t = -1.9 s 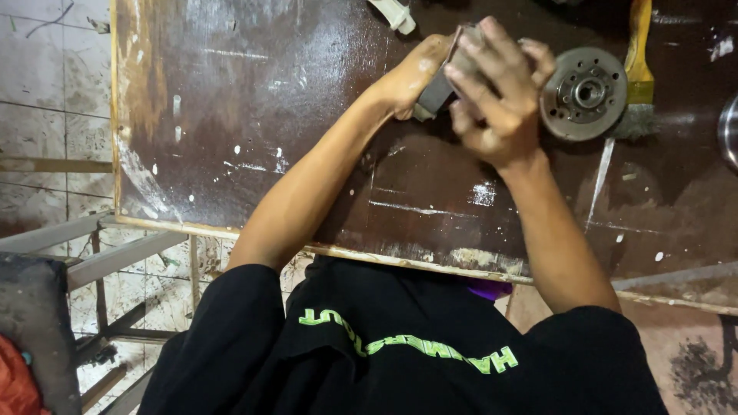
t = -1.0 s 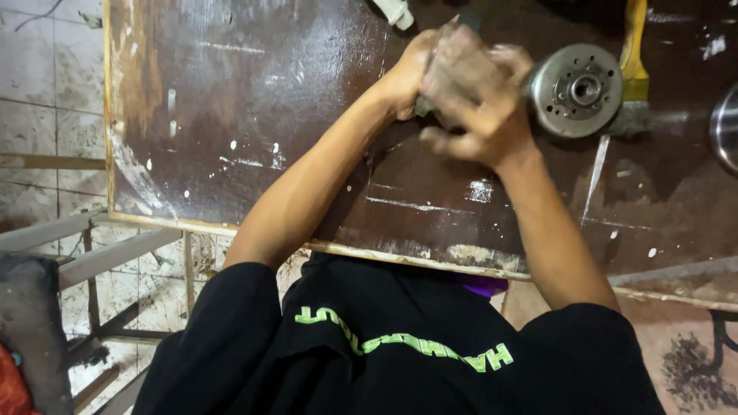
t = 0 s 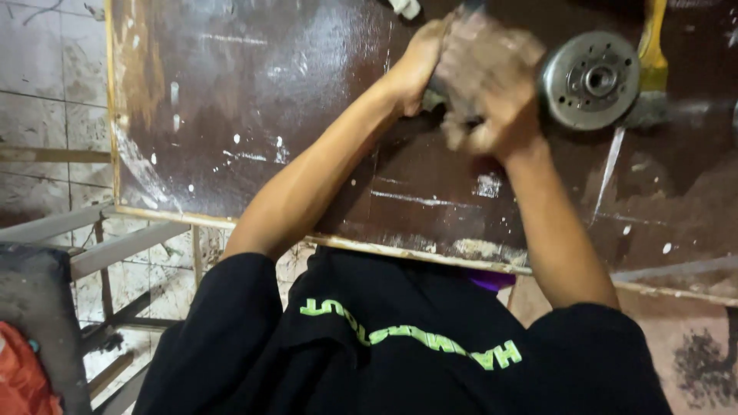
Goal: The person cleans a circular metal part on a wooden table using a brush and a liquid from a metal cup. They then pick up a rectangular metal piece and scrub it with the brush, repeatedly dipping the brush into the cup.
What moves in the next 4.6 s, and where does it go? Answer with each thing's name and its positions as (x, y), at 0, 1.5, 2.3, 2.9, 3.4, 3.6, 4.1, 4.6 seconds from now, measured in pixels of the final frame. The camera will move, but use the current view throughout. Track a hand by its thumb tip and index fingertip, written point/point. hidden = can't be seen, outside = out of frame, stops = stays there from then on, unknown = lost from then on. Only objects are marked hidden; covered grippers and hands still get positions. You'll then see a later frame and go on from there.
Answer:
curved gray brake shoe: (439, 78) (457, 65) (481, 60) (478, 29) (476, 34) (467, 45) (471, 36) (475, 33)
folded reddish-brown sandpaper: (464, 60) (499, 23) (515, 41) (516, 11) (511, 11) (495, 27) (510, 19) (510, 22)
left hand: (453, 27)/(464, 34) (458, 37)/(468, 57) (475, 39)/(472, 66) (461, 25)/(452, 64) (459, 27)/(442, 68) (462, 24)/(444, 65) (457, 26)/(441, 69) (456, 27)/(444, 70)
right hand: (443, 118)/(447, 65) (501, 44)/(484, 7) (478, 70)/(501, 6) (501, 45)/outside (495, 53)/(489, 11) (496, 61)/(487, 18) (510, 40)/outside (506, 43)/(515, 4)

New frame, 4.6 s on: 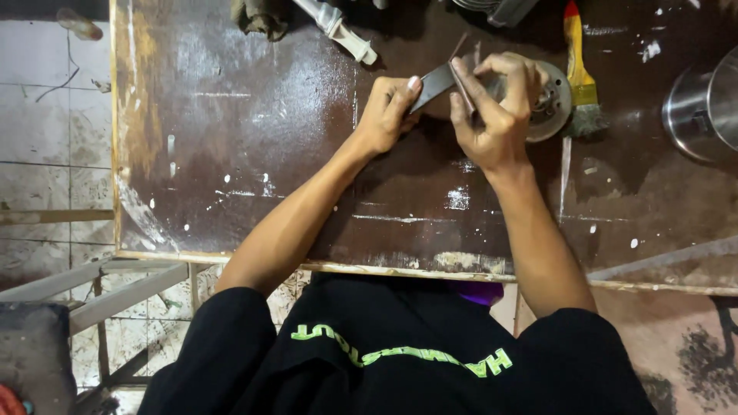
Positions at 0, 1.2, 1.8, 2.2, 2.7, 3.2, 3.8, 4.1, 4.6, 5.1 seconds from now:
curved gray brake shoe: (434, 83) (434, 87) (422, 93) (435, 85) (435, 89) (423, 94) (436, 95) stops
folded reddish-brown sandpaper: (461, 73) (466, 54) (442, 73) (478, 60) (448, 64) (434, 69) (454, 64) (447, 66) (455, 58) (445, 62)
left hand: (416, 80)/(412, 115) (422, 84)/(414, 110) (421, 83)/(416, 106) (419, 83)/(410, 108) (426, 86)/(416, 112) (423, 87)/(412, 110) (426, 93)/(416, 114) stops
right hand: (460, 90)/(463, 58) (465, 94)/(457, 61) (453, 99)/(442, 78) (482, 89)/(476, 51) (471, 91)/(455, 58) (454, 96)/(440, 72) (467, 88)/(450, 66) (459, 91)/(445, 68) (467, 87)/(448, 64) (466, 94)/(444, 66)

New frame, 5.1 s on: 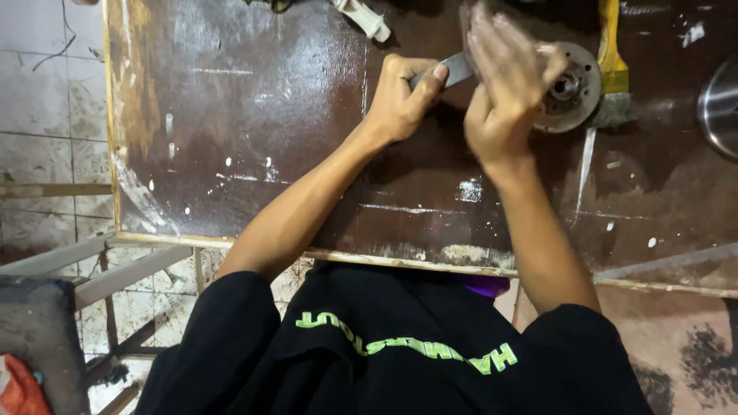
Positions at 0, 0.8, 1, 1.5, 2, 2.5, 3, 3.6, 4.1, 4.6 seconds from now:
curved gray brake shoe: (452, 70) (436, 94) (440, 92) (443, 95) (433, 98) (445, 106) (443, 101) (446, 97) (442, 96) (438, 96)
folded reddish-brown sandpaper: (470, 32) (465, 66) (472, 60) (469, 61) (460, 75) (475, 54) (471, 67) (482, 62) (482, 60) (469, 65)
left hand: (441, 68)/(426, 96) (432, 94)/(410, 103) (432, 95)/(409, 102) (437, 97)/(416, 103) (439, 99)/(418, 102) (443, 107)/(422, 108) (441, 102)/(420, 106) (442, 101)/(418, 104) (433, 98)/(410, 103) (434, 96)/(410, 103)
right hand: (490, 69)/(469, 37) (466, 84)/(485, 44) (473, 78)/(479, 59) (475, 80)/(483, 70) (469, 88)/(476, 73) (475, 78)/(468, 87) (471, 93)/(463, 90) (480, 75)/(460, 86) (477, 74)/(454, 82) (469, 79)/(452, 86)

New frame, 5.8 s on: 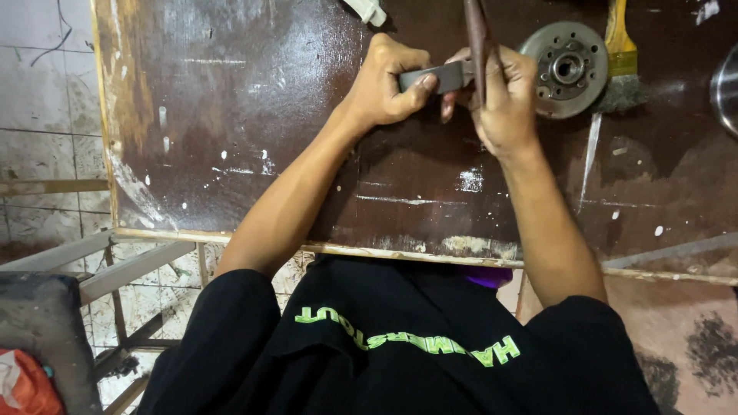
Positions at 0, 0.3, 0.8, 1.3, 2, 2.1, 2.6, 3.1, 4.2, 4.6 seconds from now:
folded reddish-brown sandpaper: (479, 44) (488, 36) (466, 52) (459, 56) (465, 48) (461, 53) (466, 51) (473, 61) (471, 48) (471, 57)
left hand: (429, 80)/(407, 88) (428, 85)/(412, 90) (426, 79)/(403, 86) (429, 80)/(409, 87) (433, 81)/(415, 89) (431, 79)/(409, 86) (435, 75)/(426, 91) (435, 80)/(426, 88) (432, 77)/(414, 88) (430, 77)/(406, 84)
right hand: (477, 56)/(451, 65) (488, 51)/(460, 73) (475, 75)/(463, 89) (473, 80)/(461, 86) (476, 69)/(457, 83) (473, 73)/(458, 76) (474, 65)/(460, 81) (477, 74)/(457, 76) (470, 67)/(456, 88) (468, 70)/(452, 83)

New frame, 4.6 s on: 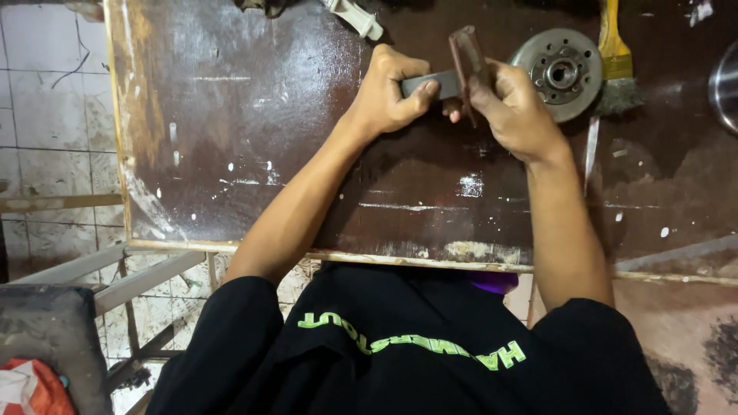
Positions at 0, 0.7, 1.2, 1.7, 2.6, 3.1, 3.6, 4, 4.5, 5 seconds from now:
curved gray brake shoe: (435, 85) (431, 77) (429, 68) (433, 81) (437, 82) (433, 78) (436, 87) (422, 102) (435, 93) (437, 89)
folded reddish-brown sandpaper: (467, 67) (468, 55) (470, 65) (474, 67) (480, 66) (471, 74) (484, 65) (461, 85) (479, 67) (481, 69)
left hand: (428, 87)/(405, 94) (430, 81)/(411, 88) (428, 68)/(422, 84) (429, 80)/(408, 86) (433, 83)/(416, 91) (429, 81)/(407, 91) (429, 92)/(409, 98) (425, 104)/(411, 103) (434, 98)/(414, 103) (434, 94)/(412, 99)
right hand: (464, 79)/(449, 92) (468, 66)/(446, 78) (468, 69)/(445, 71) (472, 61)/(456, 64) (477, 63)/(460, 76) (465, 73)/(456, 89) (476, 58)/(466, 100) (451, 88)/(455, 104) (474, 67)/(461, 98) (476, 62)/(462, 104)

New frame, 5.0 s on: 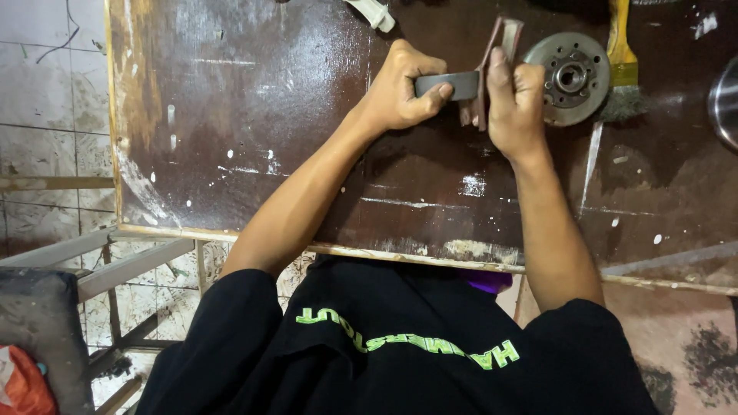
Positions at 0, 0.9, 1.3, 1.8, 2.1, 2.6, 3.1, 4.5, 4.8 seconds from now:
folded reddish-brown sandpaper: (495, 67) (482, 82) stops
right hand: (491, 60)/(472, 101) (480, 79)/(467, 90) (479, 77)/(461, 89) (480, 80)/(464, 89) (480, 81)/(464, 90) (479, 82)/(466, 100) (484, 82)/(467, 90) (477, 79)/(468, 107) (474, 79)/(466, 106)

